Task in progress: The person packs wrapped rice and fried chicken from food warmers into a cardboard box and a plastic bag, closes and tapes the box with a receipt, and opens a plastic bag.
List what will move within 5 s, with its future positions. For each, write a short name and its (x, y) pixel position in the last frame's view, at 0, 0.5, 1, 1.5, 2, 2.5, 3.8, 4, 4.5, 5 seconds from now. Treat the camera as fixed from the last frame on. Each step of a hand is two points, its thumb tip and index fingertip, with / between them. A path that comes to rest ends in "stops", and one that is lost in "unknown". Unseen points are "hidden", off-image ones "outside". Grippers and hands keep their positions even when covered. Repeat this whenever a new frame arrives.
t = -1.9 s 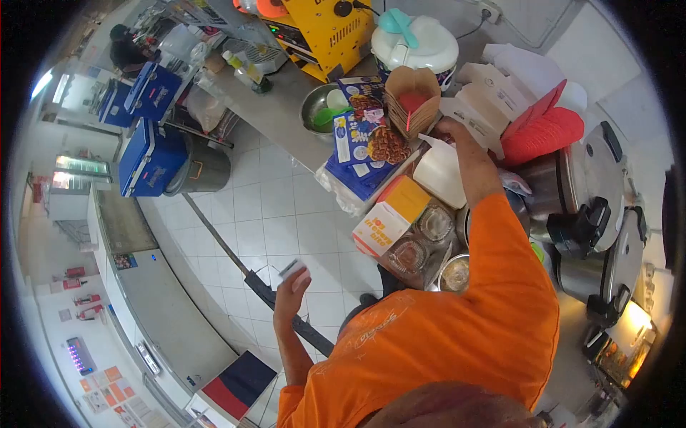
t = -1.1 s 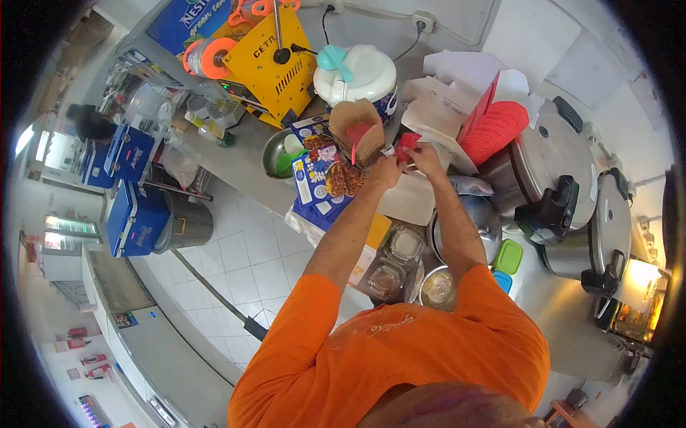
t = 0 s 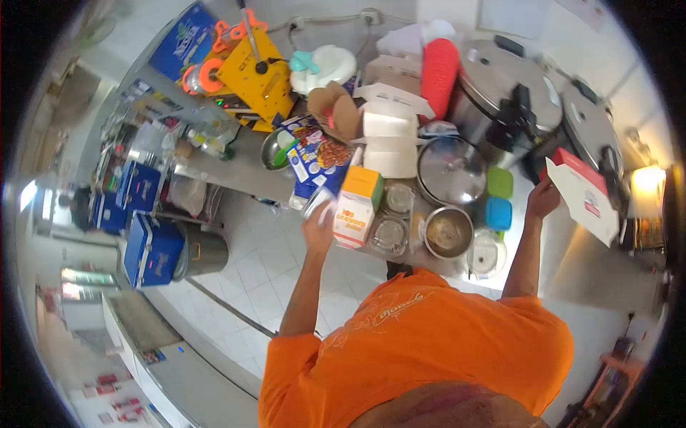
white paper receipt: (318, 201) (393, 183) (515, 99) (519, 97) (523, 94) (527, 92) (545, 326) (570, 321) (612, 206) (625, 204)
red and white cardboard box: (580, 190) (539, 243) (544, 242) (544, 242) (544, 242) (544, 242) (595, 287) (606, 290) (630, 280) (630, 280)
steel rice warmer lid: (512, 88) (512, 88) (515, 81) (528, 33) (527, 34) (516, 85) stops
paper-wrapped rice portion: hidden hidden hidden (487, 107) (481, 94) (557, 202) (580, 287) (594, 288) (625, 282) (624, 281)
left hand: (331, 211)/(330, 200) (421, 210)/(410, 182) (535, 108)/(522, 98) (565, 10)/(546, 8) (565, 15)/(546, 13) (543, 120)/(529, 97) (545, 334)/(545, 328) (570, 329)/(570, 323) (613, 221)/(611, 211) (628, 207)/(622, 205)
right hand: (547, 176)/(551, 173) (529, 242)/(533, 240) (580, 202)/(580, 201) (510, 105)/(504, 102) (503, 110)/(493, 100) (588, 202)/(574, 182) (587, 301)/(594, 293) (604, 299)/(607, 294) (634, 283)/(638, 281) (635, 299)/(636, 296)

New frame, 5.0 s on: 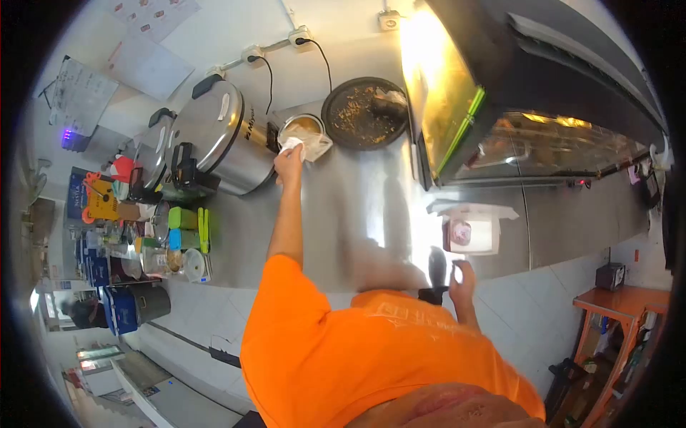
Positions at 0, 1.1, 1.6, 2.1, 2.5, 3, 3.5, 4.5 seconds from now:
white paper receipt: (293, 148) (506, 239) (489, 249) (440, 287) (403, 298) hidden hidden (496, 263)
red and white cardboard box: (472, 228) (472, 228) (472, 228) (472, 228) (472, 228) (475, 230) (439, 266) (469, 268)
paper-wrapped rice portion: (461, 232) (461, 232) (461, 232) (461, 232) (461, 232) (462, 233) (427, 272) hidden
sliding glass warmer door: (504, 150) (504, 150) (541, 153) (566, 169) (601, 163) stops
metal tray of fried chicken: (488, 160) (488, 160) (488, 160) (488, 160) (488, 160) (497, 162) (509, 188) (530, 202)
left hand: (302, 146)/(299, 149) (513, 257)/(508, 256) (507, 258)/(499, 250) (459, 289)/(452, 283) (421, 299)/(414, 295) (461, 250)/(450, 251) (422, 286)/(415, 290) (510, 273)/(507, 270)
right hand: (454, 271)/(454, 264) (534, 210)/(519, 196) (507, 187)/(504, 177) (519, 175)/(516, 166) (511, 175)/(513, 177) (499, 169)/(494, 176) (517, 216)/(510, 222) (511, 230)/(502, 230)

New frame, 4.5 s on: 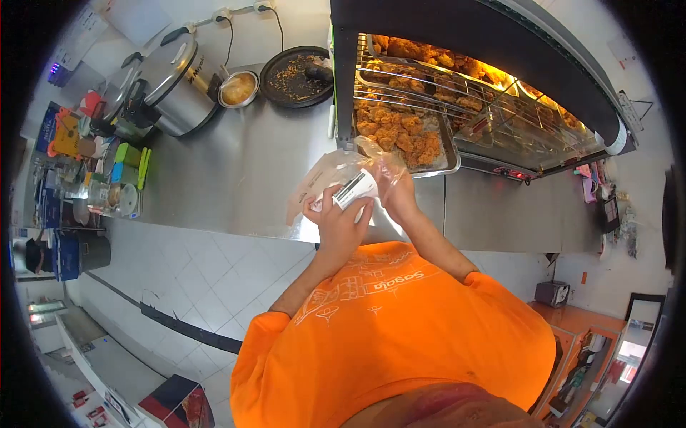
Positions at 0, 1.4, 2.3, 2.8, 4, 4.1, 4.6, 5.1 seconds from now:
white paper receipt: (354, 190) (316, 208) (320, 216) (318, 220) (339, 224) (339, 225) (340, 229) (344, 230)
large fried chicken piece: (428, 149) (428, 149) (428, 149) (428, 149) (428, 149) (430, 154) (442, 177) (443, 172)
left hand: (371, 206)/(368, 201) (335, 215)/(331, 211) (328, 218)/(326, 217) (323, 217)/(323, 218) (340, 223)/(342, 222) (341, 225)/(343, 224) (339, 229)/(342, 229) (346, 229)/(347, 228)
right hand: (379, 162)/(371, 163) (419, 172)/(417, 178) (411, 191)/(411, 197) (417, 189)/(424, 185) (386, 183)/(393, 171) (402, 172)/(409, 163) (428, 183)/(435, 167) (426, 171)/(421, 150)

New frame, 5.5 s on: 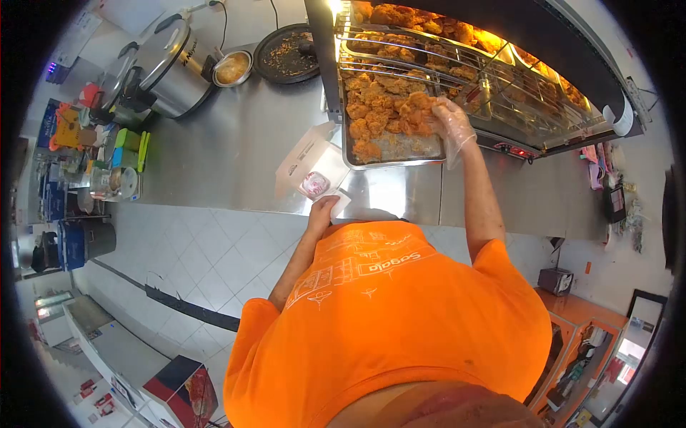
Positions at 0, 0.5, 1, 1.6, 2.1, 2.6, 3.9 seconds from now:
white paper receipt: (338, 201) (332, 201) (338, 188) (348, 183) stops
large fried chicken piece: (422, 111) (424, 108) (406, 147) (362, 151) stops
small fried chicken piece: (376, 122) (376, 122) (376, 122) (373, 121) (410, 108) (422, 117) hidden
left hand: (334, 199)/(339, 198) (328, 197)/(330, 197) (338, 187)/(343, 184) (350, 169)/(357, 173) stops
right hand: (431, 109)/(427, 104) (423, 117)/(430, 101) (430, 136)/(414, 126) (379, 129)/(361, 114) (413, 100)/(404, 90) (370, 132)/(373, 122) (403, 107)/(405, 98)

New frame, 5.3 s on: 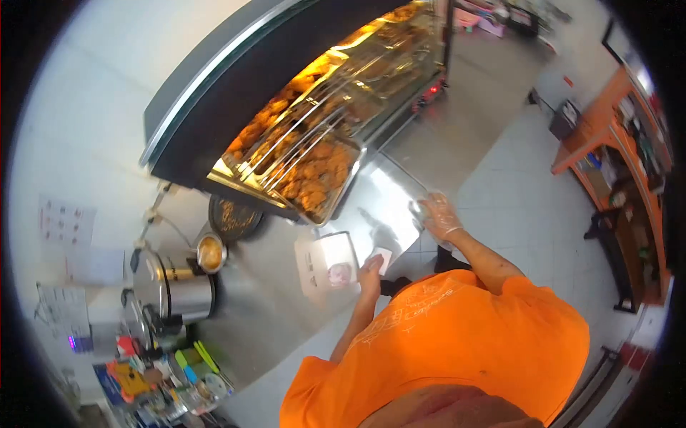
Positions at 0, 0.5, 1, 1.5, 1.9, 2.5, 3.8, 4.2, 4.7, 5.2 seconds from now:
white paper receipt: (381, 259) (452, 189) (463, 145) (508, 57) (499, 42) (502, 39) stops
clear plastic bag: hidden hidden hidden hidden hidden hidden (561, 37) (573, 19) (562, 38) (571, 75)
left hand: (378, 257)/(379, 254) (459, 192)/(448, 185) (468, 140)/(463, 135) (513, 57)/(504, 51) (507, 41)/(497, 38) (511, 39)/(505, 33) (559, 34)/(559, 35) (570, 17)/(569, 17) (562, 47)/(556, 48) (573, 107)/(568, 108)
right hand: (424, 221)/(421, 205) (532, 238)/(533, 231) (557, 187)/(555, 186) (577, 194)/(577, 197) (590, 148)/(589, 149) (579, 94)/(578, 96) (589, 94)/(587, 96) (582, 44)/(580, 43) (570, 38)/(566, 37) (577, 55)/(574, 55)

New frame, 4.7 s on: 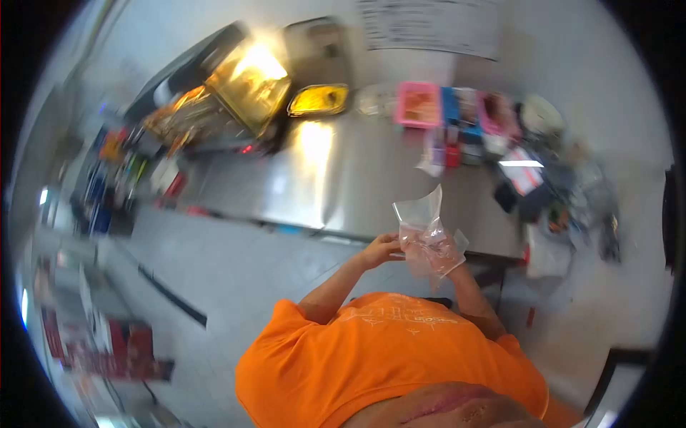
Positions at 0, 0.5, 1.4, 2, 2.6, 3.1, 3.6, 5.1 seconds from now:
clear plastic bag: (427, 230) (228, 229) (156, 230) (147, 179) (124, 161) (129, 171) (129, 165) (156, 176)
left hand: (404, 240)/(410, 232) (223, 251)/(228, 249) (154, 237)/(154, 238) (140, 188)/(139, 187) (120, 170)/(119, 167) (125, 171)/(123, 175) (128, 164)/(127, 164) (155, 169)/(159, 170)
right hand: (418, 241)/(411, 231) (219, 215)/(212, 208) (157, 224)/(161, 223) (151, 173)/(150, 169) (121, 164)/(120, 159) (130, 164)/(130, 162) (131, 161)/(132, 154) (157, 145)/(160, 141)

